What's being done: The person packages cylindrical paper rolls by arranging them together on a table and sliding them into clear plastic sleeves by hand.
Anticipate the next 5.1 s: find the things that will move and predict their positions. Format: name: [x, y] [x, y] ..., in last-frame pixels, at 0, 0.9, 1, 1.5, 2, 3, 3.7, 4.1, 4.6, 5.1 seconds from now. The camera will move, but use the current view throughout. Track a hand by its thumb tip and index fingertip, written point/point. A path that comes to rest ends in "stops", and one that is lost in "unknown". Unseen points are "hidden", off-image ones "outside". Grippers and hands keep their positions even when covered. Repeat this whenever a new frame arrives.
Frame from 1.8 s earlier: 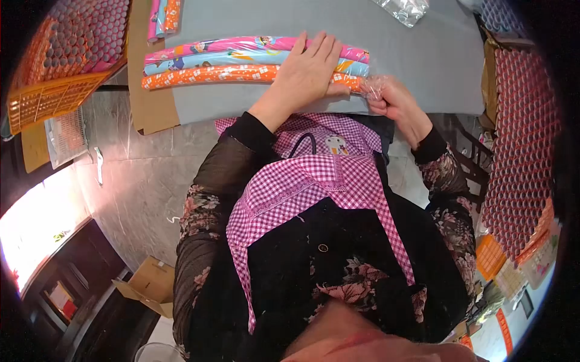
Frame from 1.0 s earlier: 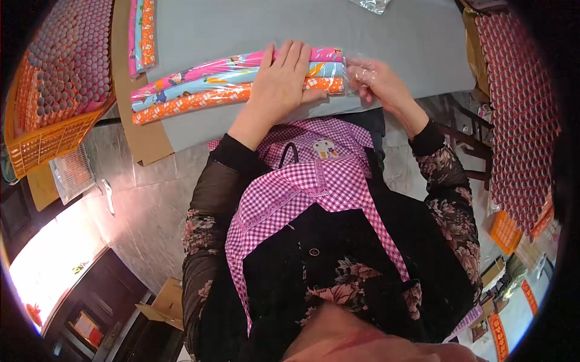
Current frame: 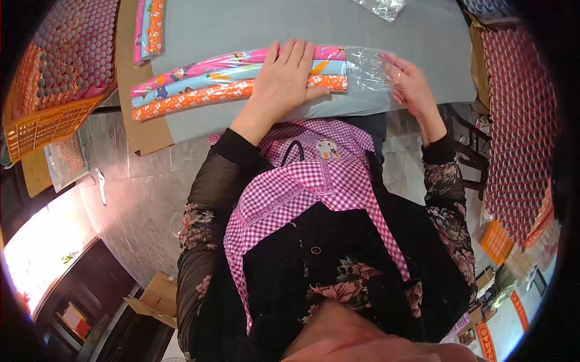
three paper rolls in a clear sleeve: [241, 72] [236, 70] [232, 70] [230, 71] [225, 75] [236, 72] [222, 75] [204, 79] [186, 88] [182, 88]
left hand: [326, 88]/[310, 44] [328, 86]/[310, 38] [325, 84]/[303, 35] [186, 78]/[165, 60] [185, 79]/[166, 62] [156, 95]/[147, 82] [130, 108]/[125, 100] [126, 115]/[123, 106] [127, 120]/[118, 111] [129, 118]/[118, 108]
right hand: [388, 65]/[380, 58] [352, 69]/[343, 39] [352, 67]/[344, 42] [359, 62]/[348, 41] [370, 62]/[355, 43] [174, 114]/[160, 82] [366, 54]/[365, 38] [376, 70]/[376, 68] [366, 69]/[368, 77] [362, 59]/[371, 68]

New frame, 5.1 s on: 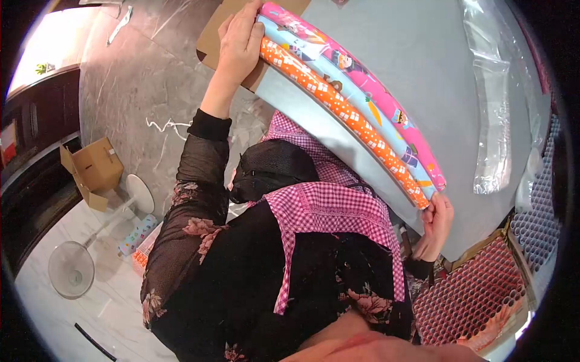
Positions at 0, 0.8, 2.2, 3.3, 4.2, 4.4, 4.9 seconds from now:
three paper rolls in a clear sleeve: [364, 101] [366, 108] [363, 108] [348, 318] stops
left hand: [259, 24]/[259, 1] [270, 27]/[267, 4] [371, 113]/[377, 78] [432, 272]/[459, 243] outside [313, 344]/[346, 334] [311, 335]/[341, 321]
right hand: [438, 192]/[435, 201] [444, 196]/[438, 196] [443, 184]/[437, 190] outside outside outside [367, 359]/outside

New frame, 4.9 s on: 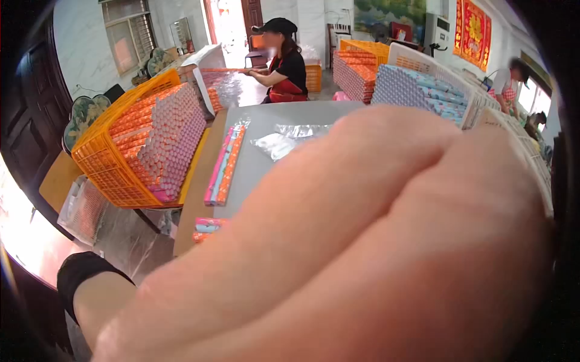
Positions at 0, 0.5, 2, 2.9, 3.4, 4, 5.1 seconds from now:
three paper rolls in a clear sleeve: [212, 228] [212, 228] [212, 228] [212, 228] [212, 228] [212, 228] [249, 229]
left hand: [297, 309]/[297, 276] [284, 305]/[281, 272] [161, 345]/[123, 238] unknown
right hand: [309, 247]/[312, 222] [415, 245]/[427, 224] [471, 192]/[479, 179] [436, 262]/[446, 248] [428, 314]/[436, 310] [389, 214]/[385, 209] [326, 232]/[330, 220]

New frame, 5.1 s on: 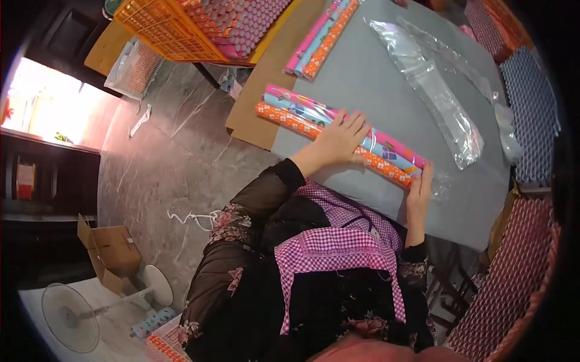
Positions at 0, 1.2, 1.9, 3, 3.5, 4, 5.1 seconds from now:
three paper rolls in a clear sleeve: [346, 136] [351, 139] [348, 136] [353, 137] [354, 138] [363, 140] [350, 134]
left hand: [365, 163]/[368, 123] [366, 161]/[369, 123] [366, 162]/[369, 124] [366, 161]/[371, 123] [361, 156]/[369, 127] [366, 169]/[372, 122] [304, 104]/[293, 75]
right hand: [418, 175]/[426, 162] [427, 176]/[434, 165] [426, 173]/[431, 165] [422, 188]/[426, 182] [366, 147]/[372, 129] [376, 157]/[390, 136] [413, 171]/[428, 157]

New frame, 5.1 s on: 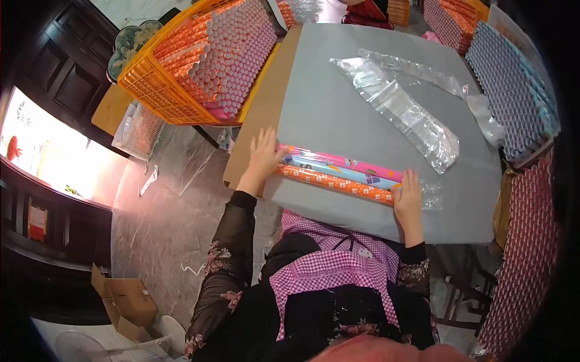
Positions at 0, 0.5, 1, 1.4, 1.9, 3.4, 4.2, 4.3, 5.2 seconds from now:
three paper rolls in a clear sleeve: [330, 170] [331, 170] [333, 170] [330, 167] [326, 169] [300, 145] [288, 112] [287, 112] [287, 102]
left hand: [287, 152]/[274, 129] [314, 164]/[307, 143] [353, 181]/[347, 154] [377, 192]/[373, 162] [327, 173]/[324, 142] [283, 192]/[261, 175] [291, 140]/[265, 133] [291, 139]/[265, 132] [292, 126]/[265, 122]

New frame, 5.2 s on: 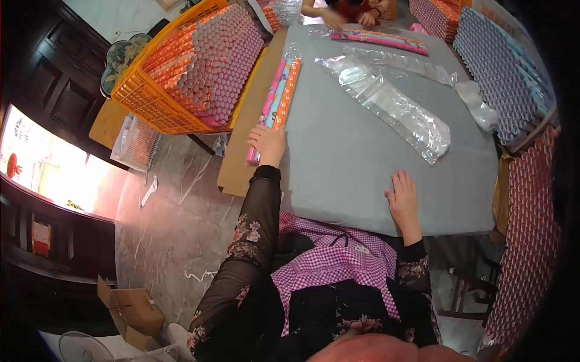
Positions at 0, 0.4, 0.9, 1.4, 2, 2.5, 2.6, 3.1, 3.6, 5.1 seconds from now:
empty clear plastic sleeve: [391, 105] [391, 105] [391, 105] [391, 105] [391, 105] [391, 105] [389, 101] [389, 104] [369, 114] [372, 108]
left hand: [281, 127]/[254, 126] [283, 119]/[256, 117] [276, 133]/[255, 124] [281, 148]/[257, 134] [308, 173]/[292, 152] [313, 177]/[300, 161] [314, 177]/[301, 161] [314, 178]/[302, 163] [374, 168]/[369, 147] [363, 145]/[364, 143]
right hand: [388, 192]/[396, 176] [388, 192]/[396, 176] [388, 192]/[396, 175] [389, 191]/[396, 175] [406, 179]/[411, 167] [435, 156]/[445, 147] [438, 154]/[447, 144] [432, 158]/[432, 159] [402, 161]/[401, 164] [427, 147]/[425, 148]

